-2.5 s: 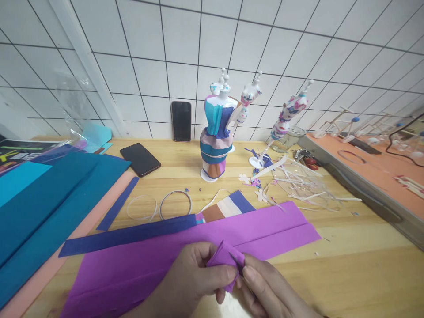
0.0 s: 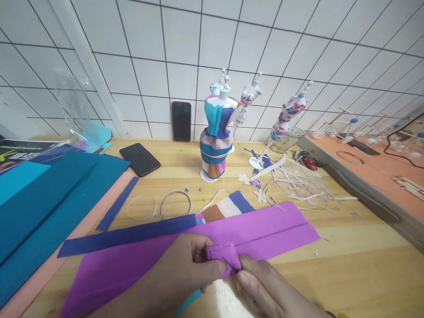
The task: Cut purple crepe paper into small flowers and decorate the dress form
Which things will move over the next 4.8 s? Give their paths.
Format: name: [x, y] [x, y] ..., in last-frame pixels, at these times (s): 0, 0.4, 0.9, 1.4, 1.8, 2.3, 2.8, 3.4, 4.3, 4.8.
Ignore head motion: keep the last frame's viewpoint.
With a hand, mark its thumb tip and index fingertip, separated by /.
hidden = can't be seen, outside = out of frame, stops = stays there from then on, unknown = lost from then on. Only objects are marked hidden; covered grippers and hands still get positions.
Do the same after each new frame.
small folded purple crepe paper piece: [224, 256] [224, 256] [224, 255] [224, 255] [226, 258] [225, 260] [225, 260] [229, 263] [232, 270] [233, 271]
left hand: [226, 265]/[217, 273] [225, 266]/[217, 274] [224, 265]/[216, 274] [228, 268]/[217, 273] [229, 269]/[224, 278] [230, 270]/[222, 279] [228, 270]/[223, 279] [232, 274]/[232, 283] [235, 260]/[230, 268] [237, 262]/[230, 268]
right hand: [240, 271]/[218, 278] [241, 272]/[218, 275] [240, 277]/[216, 276] [243, 275]/[224, 285] [240, 276]/[221, 282] [242, 274]/[223, 289] [244, 269]/[216, 278] [241, 271]/[216, 274] unknown

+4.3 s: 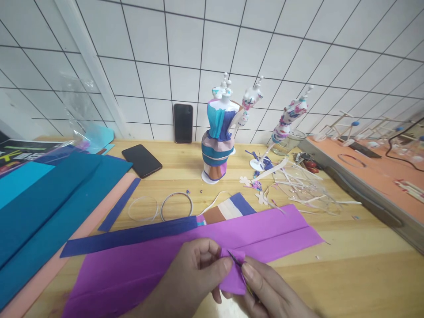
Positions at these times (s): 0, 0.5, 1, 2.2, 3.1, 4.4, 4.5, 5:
small folded purple crepe paper piece: [233, 272] [235, 273] [235, 274] [236, 273] [236, 273] [238, 284] stops
small metal scissors: hidden hidden hidden [239, 262] [239, 263] [240, 270] stops
left hand: [237, 262]/[231, 270] [238, 265]/[231, 271] [242, 271]/[231, 282] [244, 264]/[232, 273] [244, 264]/[230, 276] [239, 281]/[230, 281] [239, 280]/[230, 279] [232, 278]/[226, 276]

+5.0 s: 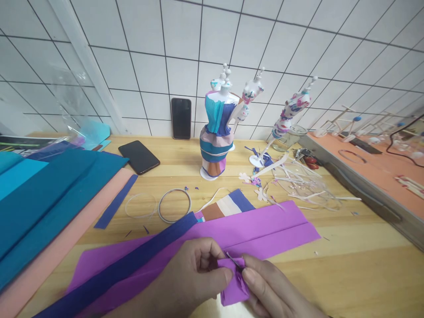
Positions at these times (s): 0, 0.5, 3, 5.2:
small folded purple crepe paper piece: [233, 280] [230, 275] [225, 284] [219, 270]
left hand: [230, 275]/[224, 273] [225, 272]/[218, 270] [228, 279]/[220, 279] [226, 280]/[225, 287]
right hand: [244, 275]/[232, 288] [245, 267]/[239, 297] unknown

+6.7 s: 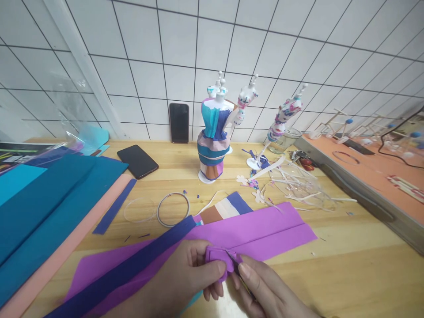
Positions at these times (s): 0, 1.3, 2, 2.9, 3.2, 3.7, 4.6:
small metal scissors: [236, 263] [233, 270] [233, 269] [233, 271] [233, 271] [232, 271] [232, 265]
left hand: [228, 268]/[223, 277] [221, 273]/[218, 282] [223, 270]/[223, 283] [222, 269]/[217, 278] [222, 269]/[215, 279] [220, 264]/[211, 273] [227, 266]/[219, 247]
right hand: [238, 265]/[233, 297] [243, 275]/[232, 295] [238, 274]/[227, 289] [236, 276]/[229, 291] [236, 274]/[234, 294] [235, 275]/[232, 302] [241, 268]/[225, 286]

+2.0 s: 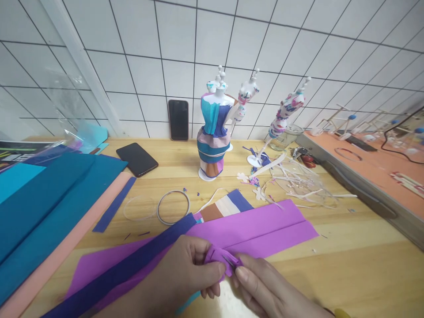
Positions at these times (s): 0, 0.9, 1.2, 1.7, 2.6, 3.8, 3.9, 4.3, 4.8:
left hand: [224, 268]/[223, 280] [223, 267]/[217, 276] [223, 266]/[215, 277] [221, 261]/[212, 271] [228, 264]/[220, 245] stops
right hand: [239, 272]/[228, 287] [237, 274]/[230, 289] [237, 271]/[234, 291] [236, 273]/[233, 299] [242, 266]/[225, 284] [238, 270]/[213, 281] [237, 266]/[213, 280] [238, 266]/[218, 288] [237, 269]/[216, 291]

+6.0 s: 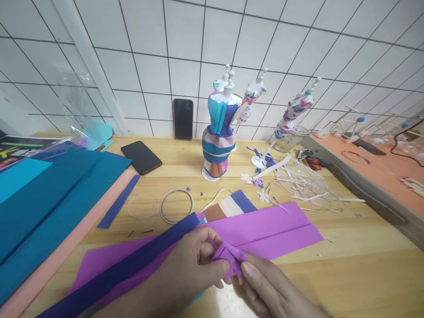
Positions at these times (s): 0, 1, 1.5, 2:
small folded purple crepe paper piece: [229, 259] [232, 268] stops
left hand: [235, 267]/[228, 254] [238, 269]/[232, 275] stops
right hand: [243, 260]/[217, 265] [245, 257]/[236, 297] [250, 258]/[228, 291] [246, 261]/[241, 302]

